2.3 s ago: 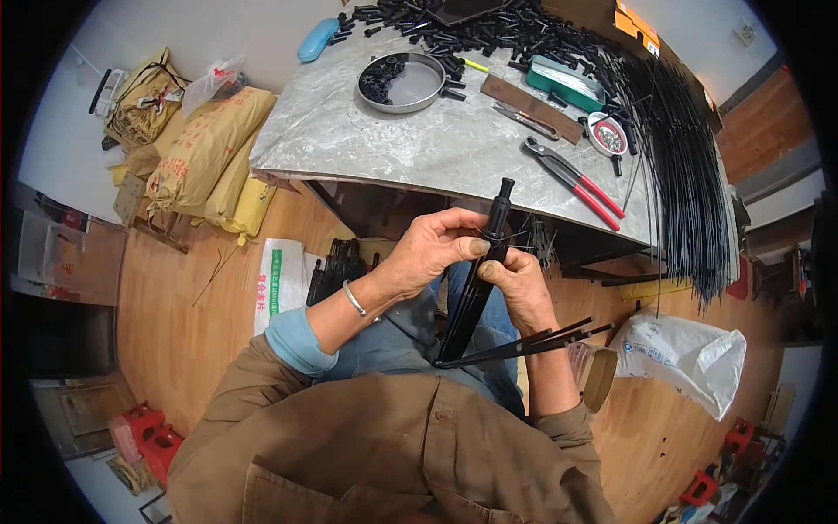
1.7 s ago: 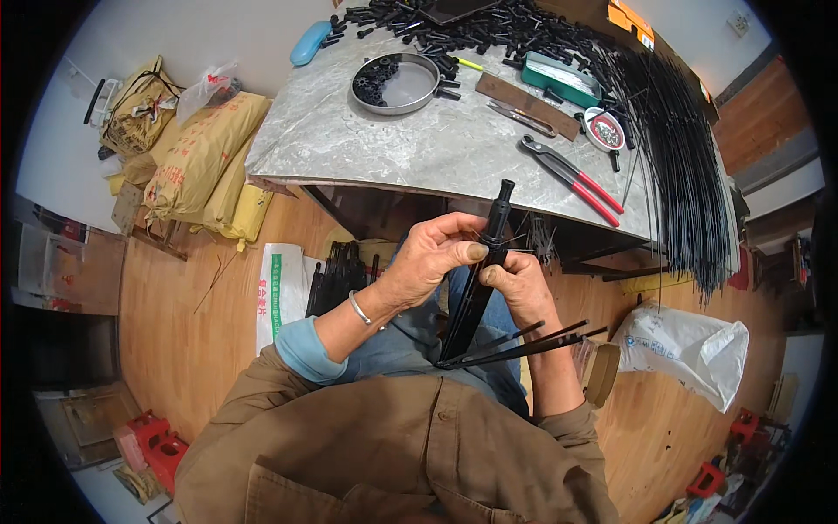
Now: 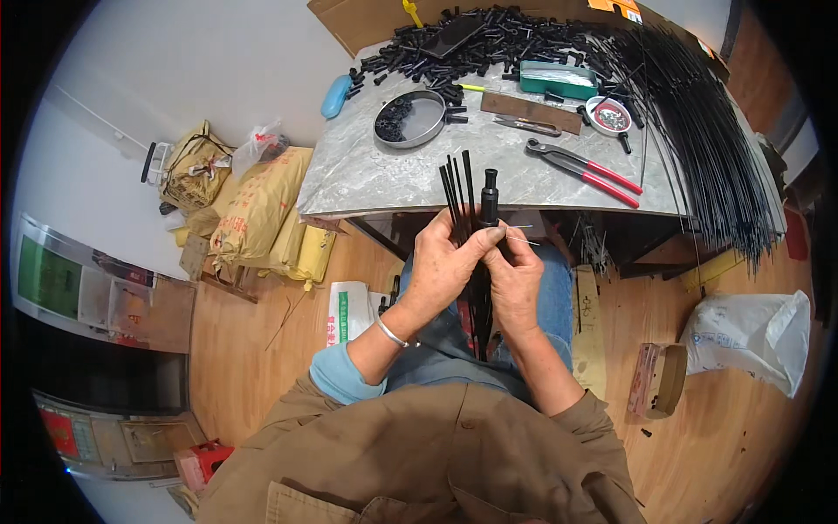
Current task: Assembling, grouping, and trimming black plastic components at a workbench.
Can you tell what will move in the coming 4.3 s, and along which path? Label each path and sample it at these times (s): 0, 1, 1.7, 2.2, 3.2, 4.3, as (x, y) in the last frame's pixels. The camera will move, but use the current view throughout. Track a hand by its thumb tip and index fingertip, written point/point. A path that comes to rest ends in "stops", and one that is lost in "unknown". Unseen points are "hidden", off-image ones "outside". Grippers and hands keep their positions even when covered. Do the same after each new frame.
left hand: (497, 230)/(489, 218) (477, 238)/(476, 220) (485, 239)/(487, 224) (474, 229)/(480, 218) (476, 231)/(475, 219) (483, 240)/(481, 223)
right hand: (481, 241)/(486, 224) (475, 253)/(487, 263) (472, 257)/(489, 267) (472, 252)/(482, 265) (477, 253)/(490, 266) (481, 252)/(489, 264)

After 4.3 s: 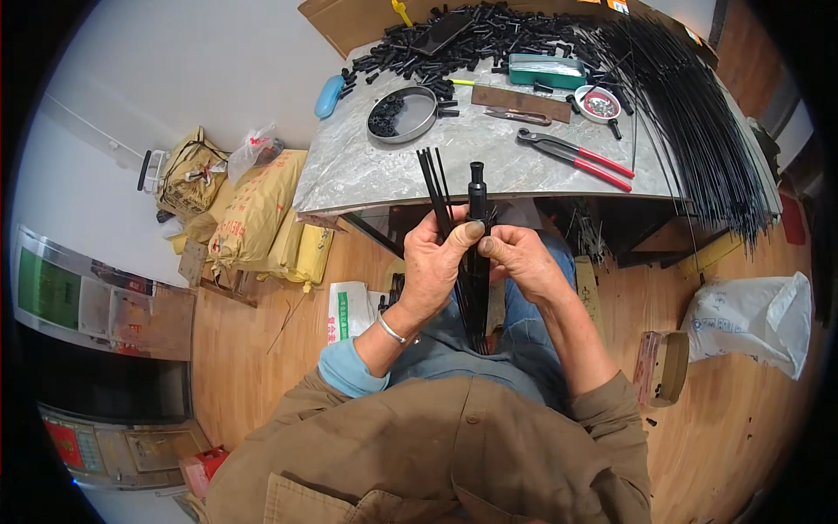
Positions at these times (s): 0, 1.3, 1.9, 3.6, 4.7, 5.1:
red-handled pliers: (575, 157) (575, 157) (575, 157) (568, 155) (532, 295) (532, 307)
left hand: (477, 226)/(475, 211) (475, 225)/(484, 210) (471, 213)/(497, 219) (484, 216)/(506, 222) (482, 207)/(500, 223) (472, 221)/(497, 238)
right hand: (476, 239)/(484, 252) (478, 246)/(494, 257) (476, 240)/(485, 217) (579, 170)/(590, 161) (542, 322)/(537, 316) (554, 319)/(545, 339)

